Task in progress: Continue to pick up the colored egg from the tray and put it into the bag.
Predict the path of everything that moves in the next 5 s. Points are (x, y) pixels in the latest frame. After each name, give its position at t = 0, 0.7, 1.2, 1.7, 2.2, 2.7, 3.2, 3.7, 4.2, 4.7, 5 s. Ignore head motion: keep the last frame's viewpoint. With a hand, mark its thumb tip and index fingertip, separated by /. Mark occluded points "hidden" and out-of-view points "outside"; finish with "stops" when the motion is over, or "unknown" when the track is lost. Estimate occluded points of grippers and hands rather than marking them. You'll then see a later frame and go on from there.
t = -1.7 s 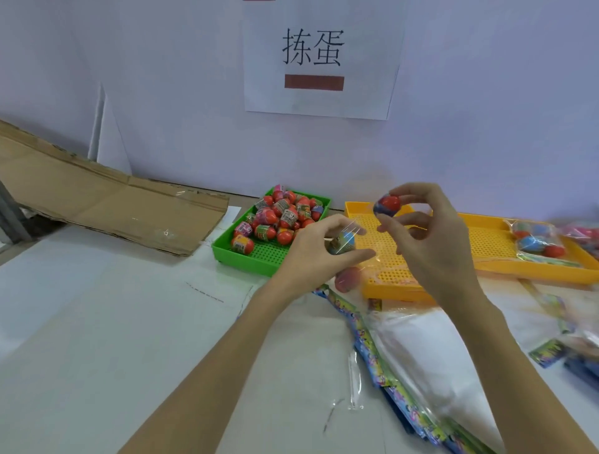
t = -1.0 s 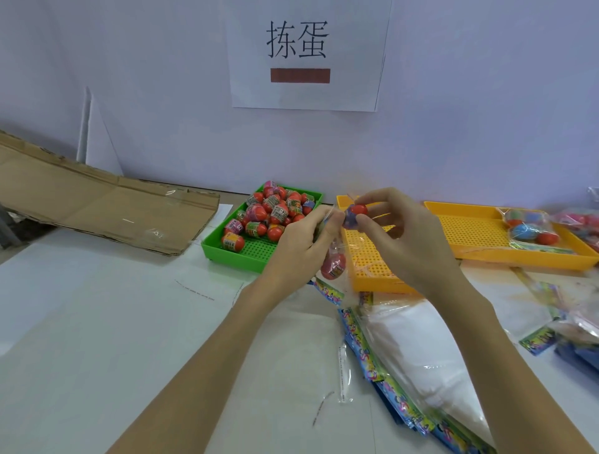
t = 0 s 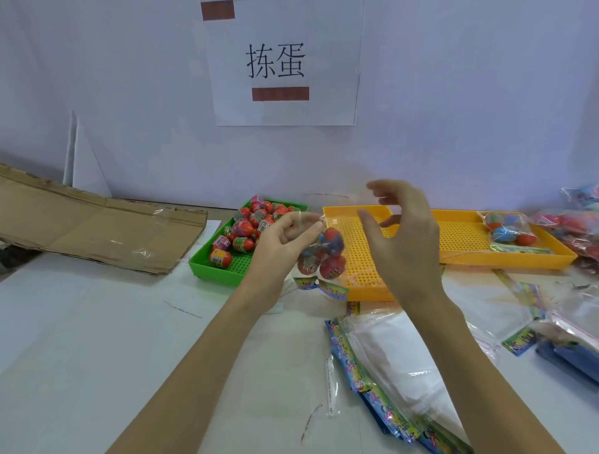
clear plastic bag of colored eggs: (321, 257) (328, 266) (339, 272) (333, 290) (333, 297) (333, 297) (327, 294) (323, 296) (321, 293) (313, 297) (314, 297)
red egg with blue wrapper: (332, 241) (338, 252) (348, 261) (348, 272) (348, 283) (347, 285) (342, 283) (334, 287) (334, 285) (332, 291) (335, 293)
left hand: (319, 228)/(322, 220) (311, 225)/(314, 226) (312, 231)/(315, 233) (320, 234)/(331, 236) (326, 236)/(333, 248) (328, 239)/(334, 251) (324, 237)/(333, 245) (325, 237)/(331, 248) (323, 236)/(331, 246) (326, 238)/(328, 252) (324, 239)/(332, 251)
right hand: (359, 209)/(369, 187) (344, 223)/(339, 236) (356, 230)/(350, 237) (332, 236)/(331, 228) (339, 239)/(332, 243) (339, 237)/(331, 238) (331, 240)/(332, 238) (334, 241)/(331, 240) (332, 236)/(328, 235) (327, 243)/(329, 241) (333, 239)/(333, 241)

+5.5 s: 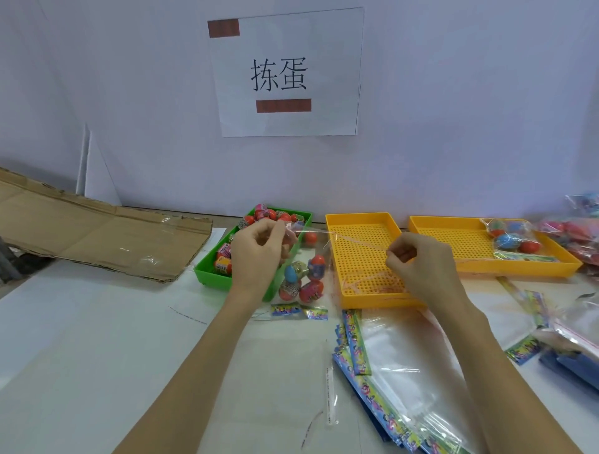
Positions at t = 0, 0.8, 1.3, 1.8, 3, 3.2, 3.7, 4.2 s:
clear plastic bag of colored eggs: (302, 276) (316, 280) (323, 276) (327, 284) (330, 267) (365, 274) (346, 274) (335, 275)
red egg with blue wrapper: (316, 268) (331, 268) (336, 267) (334, 273) (339, 255) (368, 257) (356, 261) (347, 261)
thin clear adhesive backing strip: (351, 240) (335, 242) (345, 241) (348, 245) hidden hidden hidden hidden
left hand: (279, 223)/(292, 238) (298, 230)/(310, 246) (307, 226)/(321, 244) (326, 255)/(324, 245) (325, 233)/(316, 232) (336, 241)/(341, 248) (317, 245)/(327, 239) (313, 240)/(316, 229)
right hand: (390, 257)/(389, 259) (350, 243)/(347, 242) (362, 239)/(362, 246) (371, 250)/(369, 256) (341, 236)/(338, 242) (368, 236)/(364, 242) (363, 237)/(362, 241) (364, 241)/(358, 233)

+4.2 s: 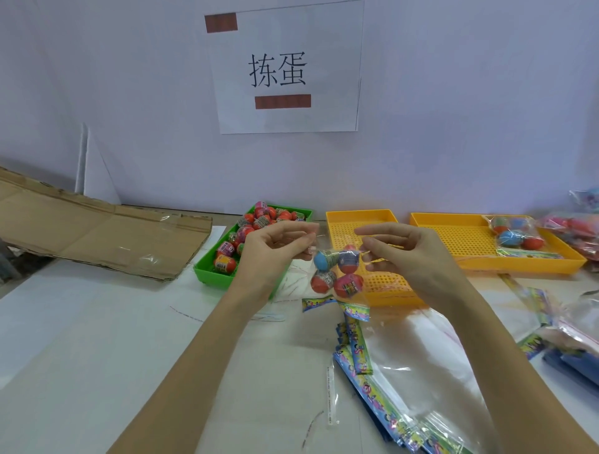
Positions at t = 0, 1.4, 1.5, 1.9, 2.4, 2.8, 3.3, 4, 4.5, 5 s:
clear plastic bag of colored eggs: (336, 273) (333, 278) (332, 278) (328, 276) (332, 280) (327, 253) (335, 257) (332, 250) (331, 221) (328, 257)
red egg with blue wrapper: (348, 259) (344, 264) (343, 264) (339, 263) (323, 264) (310, 243) (318, 248) (315, 241) hidden hidden
left hand: (313, 238)/(316, 227) (297, 243)/(309, 236) (295, 240)/(307, 235) (310, 247)/(307, 238) (320, 245)/(318, 246) (301, 227)/(305, 228) (304, 233)/(310, 234) (300, 220)/(304, 224) (306, 221)/(306, 214) (313, 223)/(321, 237)
right hand: (365, 239)/(358, 231) (367, 243)/(361, 241) (368, 243)/(358, 242) (356, 242)/(350, 240) (347, 228)/(348, 211) (354, 233)/(351, 243) (362, 226)/(356, 242) (362, 223)/(354, 240) (386, 200)/(357, 211) (339, 250)/(332, 247)

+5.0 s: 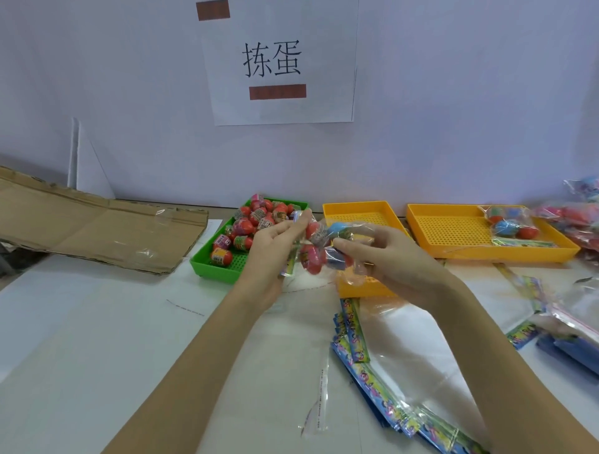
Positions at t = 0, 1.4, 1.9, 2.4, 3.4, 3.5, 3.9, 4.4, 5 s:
clear plastic bag of colored eggs: (326, 248) (317, 241) (306, 231) (315, 265) (309, 237) (308, 238) (318, 255) (304, 232) (295, 224)
red egg with blue wrapper: hidden (327, 256) (323, 244) (327, 253) (323, 244) (323, 246) (336, 252) hidden hidden
left hand: (310, 214)/(318, 228) (287, 202)/(288, 208) (272, 200)/(274, 210) (314, 221)/(319, 229) (293, 215)/(296, 215) (291, 217)/(292, 214) (299, 211)/(303, 223) (267, 198)/(272, 222) (253, 191)/(266, 207)
right hand: (337, 241)/(329, 238) (356, 214)/(342, 223) (332, 258)/(338, 236) (337, 248)/(327, 255) (337, 244)/(336, 227) (333, 237)/(332, 235) (341, 230)/(341, 235) (331, 248)/(328, 248) (356, 216)/(331, 234)

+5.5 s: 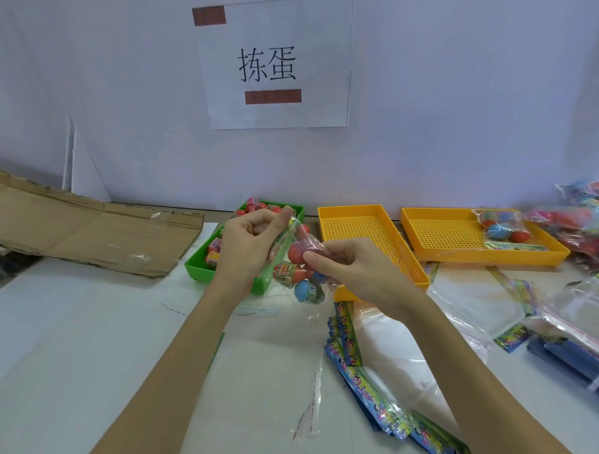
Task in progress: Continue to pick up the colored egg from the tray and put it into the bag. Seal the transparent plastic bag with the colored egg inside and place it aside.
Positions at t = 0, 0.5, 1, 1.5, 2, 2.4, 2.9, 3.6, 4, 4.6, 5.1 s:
clear plastic bag of colored eggs: (299, 264) (328, 241) (529, 197) stops
clear plastic bag with colorful header: hidden hidden (397, 352) (348, 244) (329, 239) (328, 243) (327, 238) (344, 244) (325, 237) (316, 232) (324, 233)
left hand: (287, 206)/(293, 227) (301, 217)/(306, 229) (383, 350)/(389, 319) (316, 240)/(321, 259) (322, 239)/(319, 242) (313, 230)/(313, 238) (314, 229)/(304, 240) (335, 259)/(328, 248) (323, 238)/(312, 267) (316, 238)/(314, 230) (320, 236)/(316, 227)
right hand: (305, 254)/(298, 258) (329, 234)/(327, 235) (386, 204)/(372, 204) (371, 204)/(348, 220) (358, 228)/(355, 231) (358, 223)/(356, 238) (377, 200)/(345, 227) (376, 204)/(355, 231) (387, 193)/(344, 235) (343, 219)/(333, 232) (345, 220)/(332, 226)

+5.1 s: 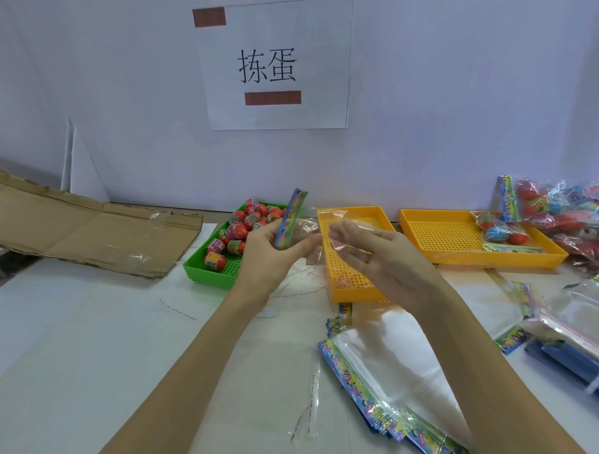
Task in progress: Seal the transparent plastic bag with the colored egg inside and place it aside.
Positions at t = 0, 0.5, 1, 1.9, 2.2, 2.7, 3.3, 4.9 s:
clear plastic bag with colorful header: (323, 234) (328, 230) (333, 241) (317, 256) (311, 265) (316, 283) (315, 262) (300, 288)
red egg with patterned wrapper: (302, 231) (302, 231) (302, 231) (302, 231) (302, 231) (300, 225) (342, 201) hidden
left hand: (319, 238)/(315, 228) (328, 248)/(326, 236) (320, 237)/(319, 226) (337, 259)/(328, 237) (326, 256)/(319, 259) (330, 267)/(320, 258) (330, 256)/(313, 243) (329, 248)/(310, 259)
right hand: (344, 221)/(331, 227) (338, 228)/(317, 229) (341, 224)/(320, 232) (327, 230)/(314, 252) (373, 205)/(356, 208) (295, 233)/(296, 223) (354, 210)/(358, 193) (326, 232)/(317, 227)

